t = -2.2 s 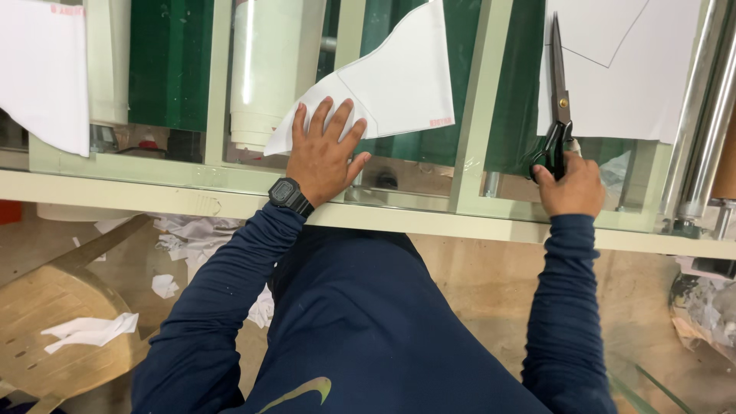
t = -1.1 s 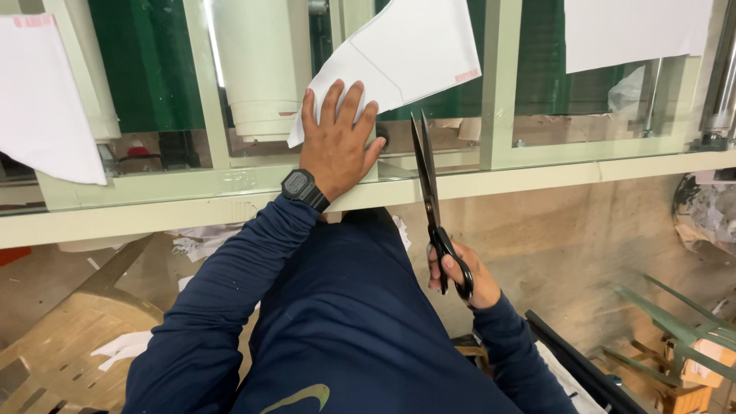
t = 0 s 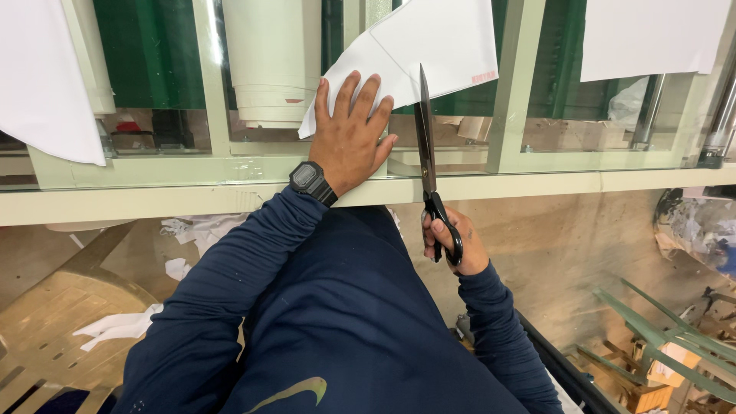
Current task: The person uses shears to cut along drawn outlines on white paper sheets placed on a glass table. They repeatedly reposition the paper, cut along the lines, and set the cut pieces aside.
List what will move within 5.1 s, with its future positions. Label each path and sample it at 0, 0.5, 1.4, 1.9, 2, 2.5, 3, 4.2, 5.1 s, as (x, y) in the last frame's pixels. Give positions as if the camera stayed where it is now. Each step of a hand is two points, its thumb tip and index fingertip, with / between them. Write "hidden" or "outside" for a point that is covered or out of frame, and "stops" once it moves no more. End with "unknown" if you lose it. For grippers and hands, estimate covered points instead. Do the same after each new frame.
large black-handled shears: (429, 178) (430, 179) (431, 177) (448, 173) (448, 176) (445, 165) (461, 156) (461, 141) (464, 138)
small white curved pattern piece: (427, 51) (427, 53) (427, 48) (430, 41) (428, 42) (418, 33) stops
right hand: (436, 222)/(426, 227) (432, 218)/(429, 229) (436, 218)/(430, 226) (465, 214)/(456, 224) (466, 214)/(458, 223) (472, 198)/(460, 216) (490, 190)/(484, 204) (480, 180)/(494, 191) (481, 175)/(497, 182)

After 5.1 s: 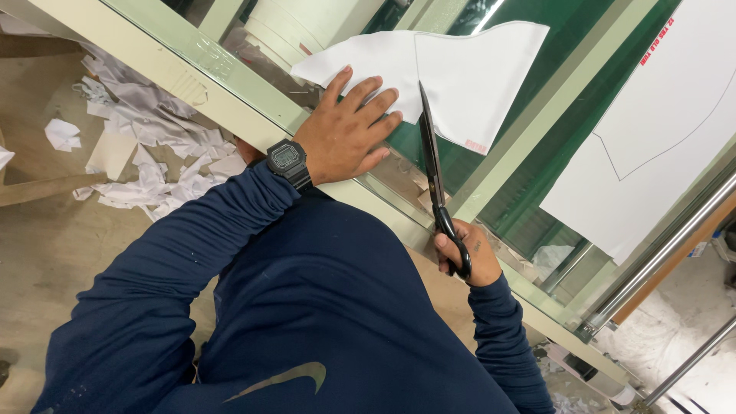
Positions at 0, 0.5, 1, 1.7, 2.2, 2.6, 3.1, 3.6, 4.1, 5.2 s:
large black-handled shears: (437, 193) (433, 169) (428, 162) (427, 143) (425, 138) (424, 139) (428, 118) (629, 164) (649, 293) (613, 302)
small white curved pattern piece: (454, 83) (454, 80) (453, 77) (460, 76) (460, 72) (463, 73) (481, 64) (481, 64) (509, 78) hidden
white tapered offcut: hidden hidden hidden hidden hidden hidden (362, 56) (359, 127) hidden hidden
left hand: (386, 152)/(397, 112) (384, 151)/(394, 112) (383, 149)/(394, 108) (383, 147)/(391, 108) (382, 146)/(391, 106) (383, 147)/(391, 108) (387, 143)/(397, 104) (325, 145)/(327, 138) (465, 132)/(479, 52) (494, 227)/(528, 202)
right hand: (436, 234)/(440, 244) (437, 215)/(434, 227) (429, 208)/(429, 221) (432, 191)/(431, 209) (430, 184)/(427, 201) (426, 183)/(427, 201) (425, 173)/(429, 189) (570, 188)/(558, 196) (602, 277)/(580, 272) (570, 287)/(559, 311)

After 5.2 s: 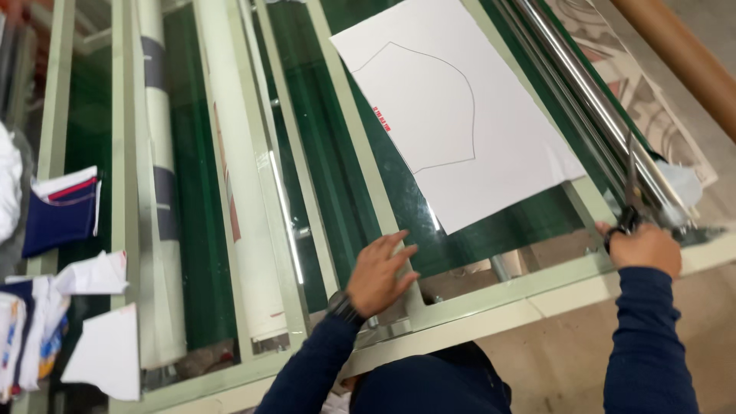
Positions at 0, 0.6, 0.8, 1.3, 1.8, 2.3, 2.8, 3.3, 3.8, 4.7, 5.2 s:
large black-handled shears: (633, 195) (623, 209) (615, 220) (614, 229) (595, 205) (602, 222) stops
large white sheet with sleeve outline: (451, 113) (462, 203) (451, 196) (430, 212) (302, 240) (342, 219) (353, 219) (352, 217) (353, 215) (292, 244) (275, 254)
left hand: (413, 276)/(412, 245) (532, 375)/(541, 350) (438, 239)/(444, 226) (315, 209)/(299, 188) (232, 325)/(205, 326) (236, 333)/(217, 324) (230, 323)/(206, 313) (215, 318)/(204, 314) (216, 314)/(211, 315) (222, 317)/(212, 313) (240, 326)/(229, 327)
right hand: (596, 223)/(633, 244) (589, 249)/(631, 259) (594, 248)/(627, 256) (596, 275)/(617, 273) (587, 248)/(606, 241) (553, 235)/(568, 223) (499, 245)/(511, 233) (503, 237)/(511, 236) (504, 236)/(511, 236) (298, 366)/(281, 340) (341, 278)/(341, 267)

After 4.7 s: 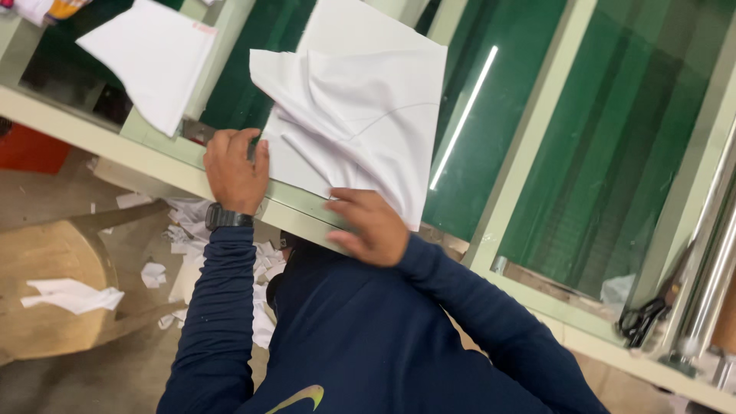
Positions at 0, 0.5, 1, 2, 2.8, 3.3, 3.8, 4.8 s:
large white sheet with sleeve outline: (357, 115) (321, 119) (315, 127) (442, 166) (486, 140) (475, 167) (485, 169) (451, 179)
left hand: (263, 144)/(255, 133) (278, 164)/(267, 158) (199, 184)/(190, 181) (378, 131)/(380, 109) (409, 147)/(407, 105) (390, 110)/(390, 96) (389, 85)/(384, 85) (391, 90)/(376, 75)
right hand: (332, 237)/(329, 203) (408, 179)/(414, 169) (395, 182)/(410, 160) (513, 241)/(513, 237) (572, 101)/(607, 79) (486, 262)/(506, 245) (460, 279)/(469, 279) (575, 115)/(578, 103)

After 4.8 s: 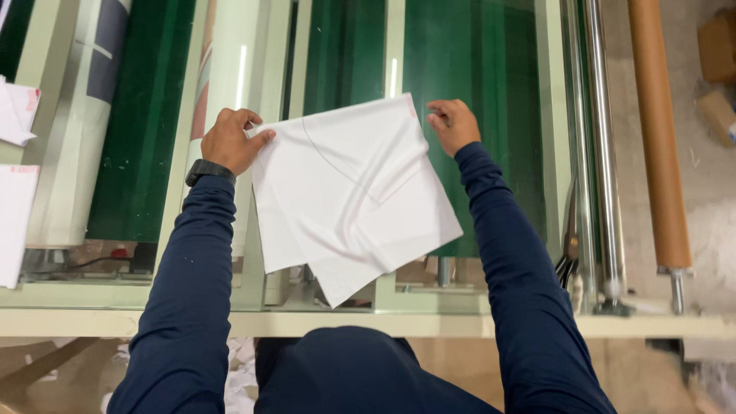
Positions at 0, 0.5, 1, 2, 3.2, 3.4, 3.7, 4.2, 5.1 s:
left hand: (269, 135)/(255, 126) (261, 134)/(255, 138) (271, 140)/(260, 139) (264, 136)/(256, 133) (252, 95)/(233, 102) (273, 135)/(265, 121) (269, 122)/(265, 123) (280, 121)/(262, 120) (261, 131)/(251, 117)
right hand: (430, 117)/(430, 107) (411, 107)/(414, 109) (408, 116)/(418, 112) (411, 110)/(417, 106) (410, 106)/(417, 111) (410, 104)/(418, 109) (410, 104)/(417, 108) (411, 104)/(418, 107) (413, 106)/(426, 105)

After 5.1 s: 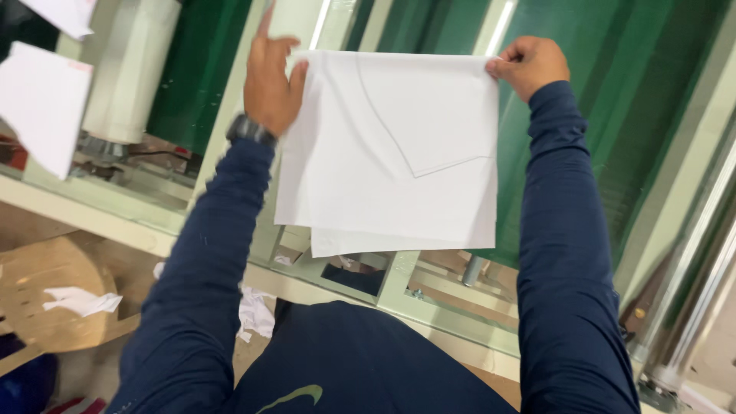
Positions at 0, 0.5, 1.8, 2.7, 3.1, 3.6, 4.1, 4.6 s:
left hand: (302, 66)/(293, 47) (279, 107)/(274, 102) (282, 46)/(284, 45) (283, 46)/(284, 46) (286, 40)/(281, 41) (284, 36)/(276, 46) (284, 39)/(279, 42) (287, 40)/(272, 35)
right hand: (489, 66)/(505, 68) (499, 64)/(509, 59) (487, 60)/(491, 59) (495, 62)/(496, 68) stops

